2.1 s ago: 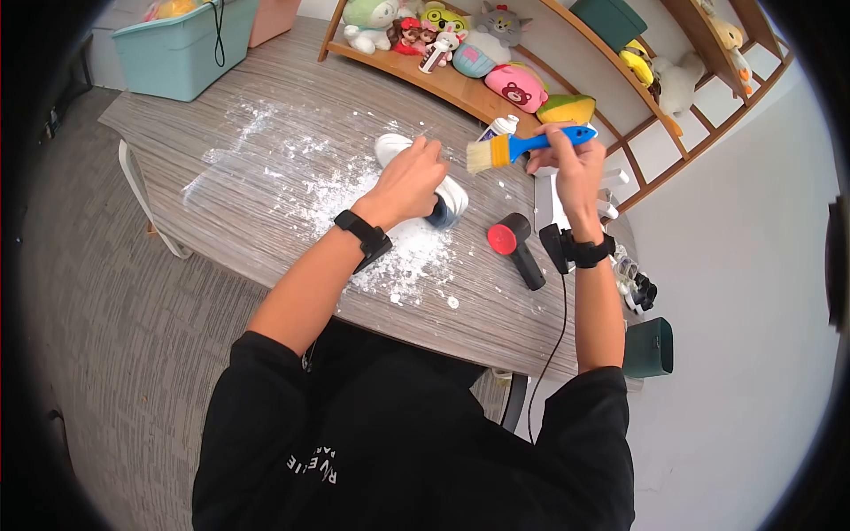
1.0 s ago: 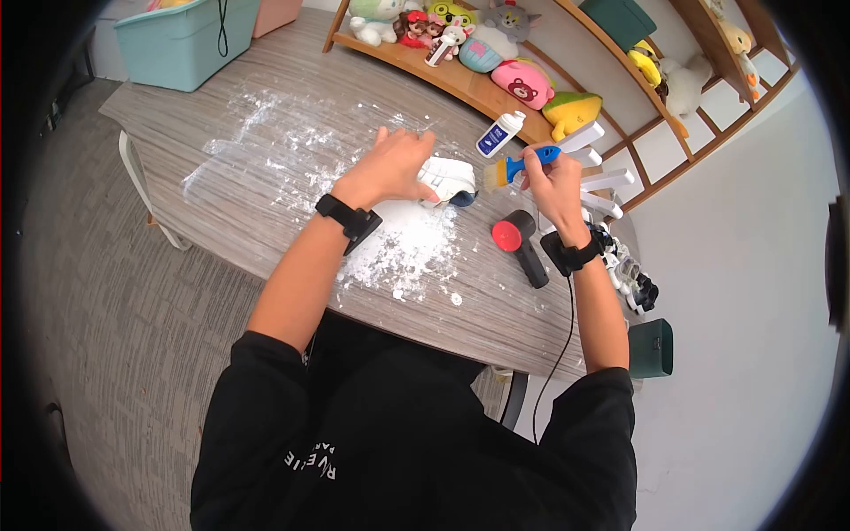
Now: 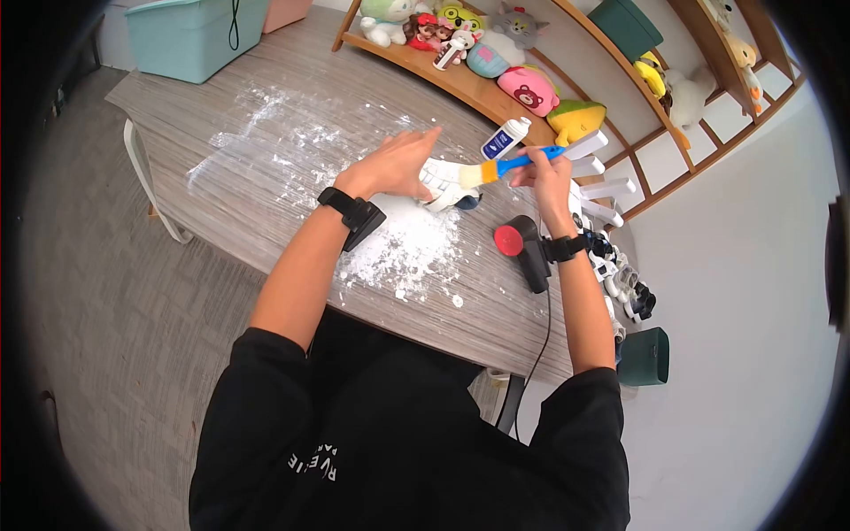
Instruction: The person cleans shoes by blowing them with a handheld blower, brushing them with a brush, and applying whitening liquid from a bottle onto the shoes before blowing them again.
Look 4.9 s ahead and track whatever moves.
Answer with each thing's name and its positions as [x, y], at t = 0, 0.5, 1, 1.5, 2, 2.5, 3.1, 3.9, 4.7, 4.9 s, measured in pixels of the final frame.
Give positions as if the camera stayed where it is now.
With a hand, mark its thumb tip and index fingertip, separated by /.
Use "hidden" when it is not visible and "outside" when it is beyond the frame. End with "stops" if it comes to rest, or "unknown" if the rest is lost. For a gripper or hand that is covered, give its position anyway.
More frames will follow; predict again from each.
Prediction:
white sneaker with blue lining: [437, 182] [442, 183] [438, 179] [434, 176] [437, 178] [434, 175] [439, 159] [438, 159] [454, 173] [456, 170]
blue-handled brush: [507, 166] [472, 150] [502, 152] [505, 153] [456, 127] [494, 136] [515, 130] [533, 105] [524, 131] [517, 150]
left hand: [423, 199]/[437, 128] [422, 193]/[438, 130] [422, 193]/[434, 128] [408, 188]/[419, 135] [402, 179]/[405, 153] [393, 179]/[393, 155] [419, 152]/[409, 133] [455, 138]/[447, 116] [448, 166]/[437, 153] [442, 174]/[435, 164]
right hand: [531, 147]/[517, 153] [491, 130]/[481, 140] [512, 136]/[503, 145] [524, 133]/[513, 144] [475, 107]/[464, 118] [504, 117]/[496, 125] [535, 109]/[522, 117] [557, 86]/[541, 89] [538, 108]/[531, 121] [525, 131]/[521, 142]

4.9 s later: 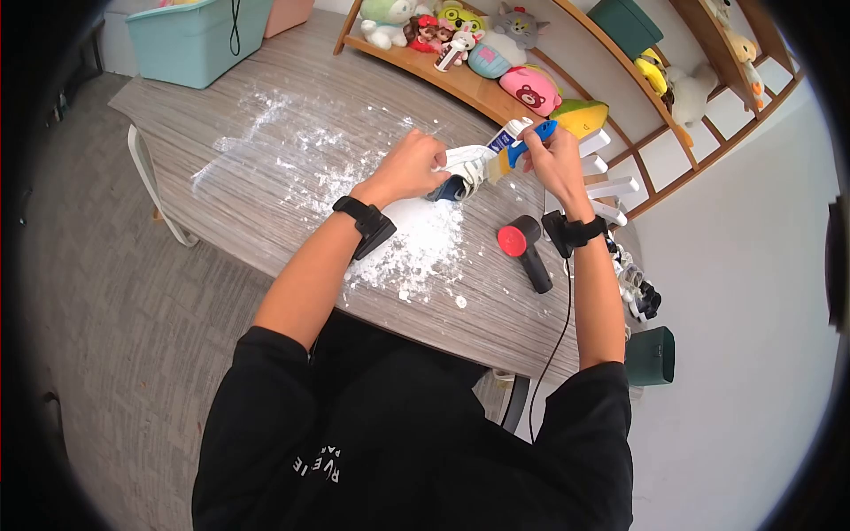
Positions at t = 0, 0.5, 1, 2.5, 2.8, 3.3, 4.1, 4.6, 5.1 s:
blue-handled brush: [518, 150] [537, 143] [550, 151] [513, 163] [498, 170] [470, 150] [508, 166] [475, 160] [508, 170]
left hand: [444, 175]/[437, 165] [452, 189]/[444, 169] [465, 205]/[450, 172] [421, 179]/[436, 149] [421, 181]/[435, 149] [413, 181]/[421, 144] stops
right hand: [525, 131]/[522, 143] [553, 126]/[545, 134] [565, 134]/[556, 140] [523, 152]/[518, 157] [503, 165]/[500, 168] [493, 139]/[476, 142] [518, 159]/[509, 160] [494, 152]/[480, 154] [514, 165]/[507, 168]

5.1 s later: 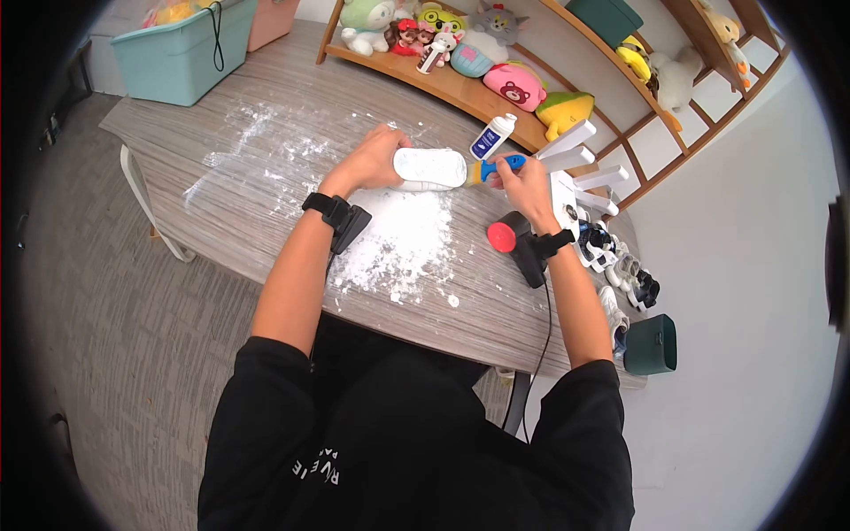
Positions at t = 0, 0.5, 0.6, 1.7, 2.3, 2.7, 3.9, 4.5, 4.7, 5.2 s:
blue-handled brush: [493, 167] [448, 161] [446, 153] [479, 148] [489, 156] [465, 140] [471, 158] [442, 157] [446, 147] [463, 155]
right hand: [498, 161]/[492, 165] [459, 152]/[448, 155] [460, 145]/[447, 148] [492, 138]/[481, 141] [493, 149]/[489, 153] [484, 131]/[470, 136] [476, 149]/[470, 153] [445, 149]/[438, 153] [456, 136]/[443, 143] [480, 142]/[466, 148]

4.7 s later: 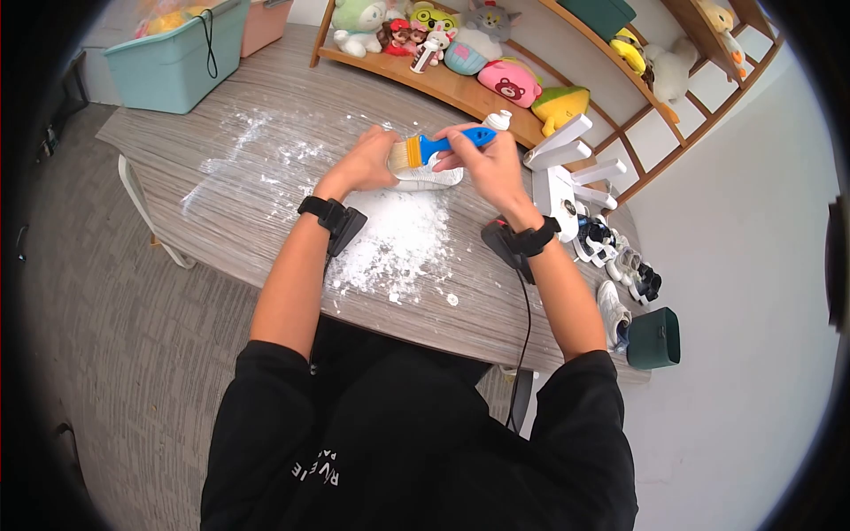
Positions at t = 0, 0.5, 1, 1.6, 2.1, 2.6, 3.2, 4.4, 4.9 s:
white sneaker with blue lining: [425, 174] [424, 171] [422, 168] [423, 168] [424, 168] [425, 172] [424, 168] [559, 177] [601, 307]
blue-handled brush: [438, 146] [456, 153] [477, 158] [489, 163] [497, 160] [453, 144] [504, 157] [454, 241] [454, 241]
left hand: [392, 182]/[399, 146] [393, 183]/[400, 149] [393, 184]/[401, 152] [393, 183]/[401, 153] [395, 180]/[400, 153] [393, 184]/[400, 151] [393, 183]/[400, 149] [556, 228]/[549, 215] [445, 133]/[446, 129]
right hand: [448, 135]/[436, 142] [474, 139]/[460, 146] [491, 145]/[479, 152] [501, 152]/[491, 159] [505, 150]/[497, 158] [466, 133]/[454, 140] [514, 146]/[504, 150] [580, 220]/[601, 201] [598, 327]/[616, 320]

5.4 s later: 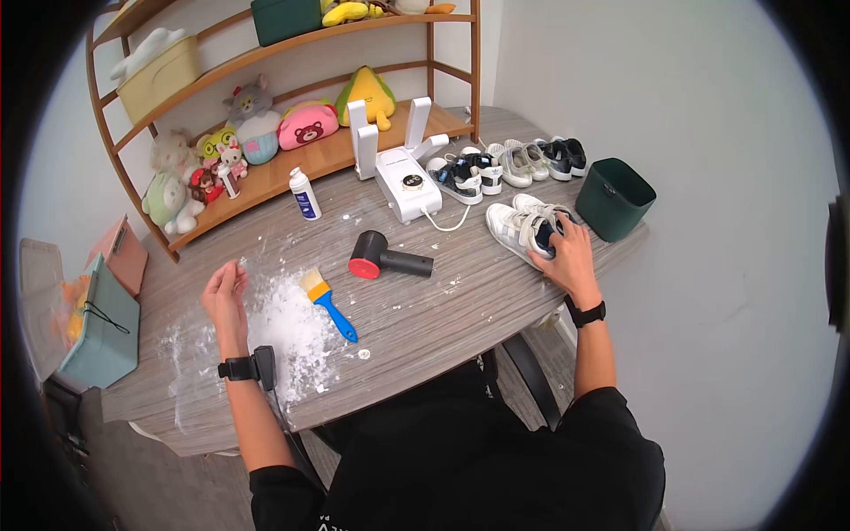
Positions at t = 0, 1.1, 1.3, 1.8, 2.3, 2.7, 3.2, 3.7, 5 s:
blue-handled brush: [329, 305] [329, 305] [329, 305] [329, 305] [329, 305] [329, 305] [358, 280] [350, 244] [358, 206]
black and white strap shoe: [454, 181] [454, 181] [458, 172] [370, 126] [254, 289] [246, 294] stops
black and white strap shoe: [482, 170] [482, 170] [486, 162] [410, 90] [270, 255] [277, 273] [291, 266] [315, 271] [290, 243]
left hand: [229, 264]/[234, 260] [226, 274]/[223, 265] [225, 274]/[224, 265] [223, 269]/[223, 264] [216, 276]/[215, 271] [226, 268]/[226, 262] [298, 280]/[284, 281] [317, 290]/[287, 270] [276, 256]/[275, 253]
right hand: [534, 255]/[552, 244] [478, 171]/[480, 156] [486, 157]/[490, 151] [424, 121]/[440, 118] [264, 275]/[265, 262] [318, 307]/[332, 291] [363, 297]/[358, 285] [338, 258]/[338, 257] [358, 214]/[350, 200]

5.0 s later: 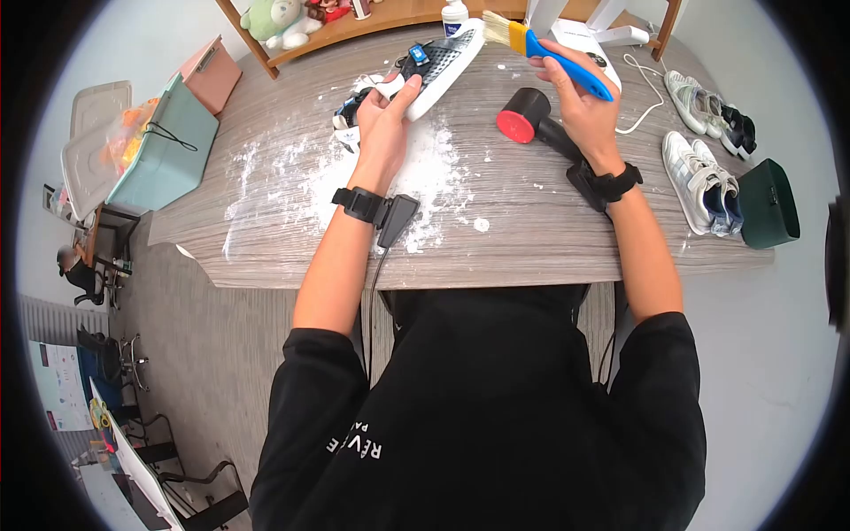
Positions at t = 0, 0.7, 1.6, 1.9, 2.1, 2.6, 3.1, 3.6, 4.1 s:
blue-handled brush: [545, 52] [508, 79] [515, 84] [546, 59] [562, 53] [516, 94] [545, 64] [559, 55] [564, 57]
left hand: [411, 76]/[407, 76] [421, 87]/[430, 81] [427, 89]/[428, 79] [434, 92]/[424, 79] [432, 96]/[421, 76] [429, 102]/[412, 73] [434, 110]/[414, 73] [433, 109]/[413, 74] [426, 101]/[413, 73]
right hand: [547, 59]/[539, 40] [511, 94]/[500, 70] [515, 91]/[510, 71] [552, 57]/[544, 49] [565, 54]/[559, 45] [514, 96]/[504, 82] [540, 72]/[537, 55] [561, 59]/[555, 44] [568, 63]/[559, 50]

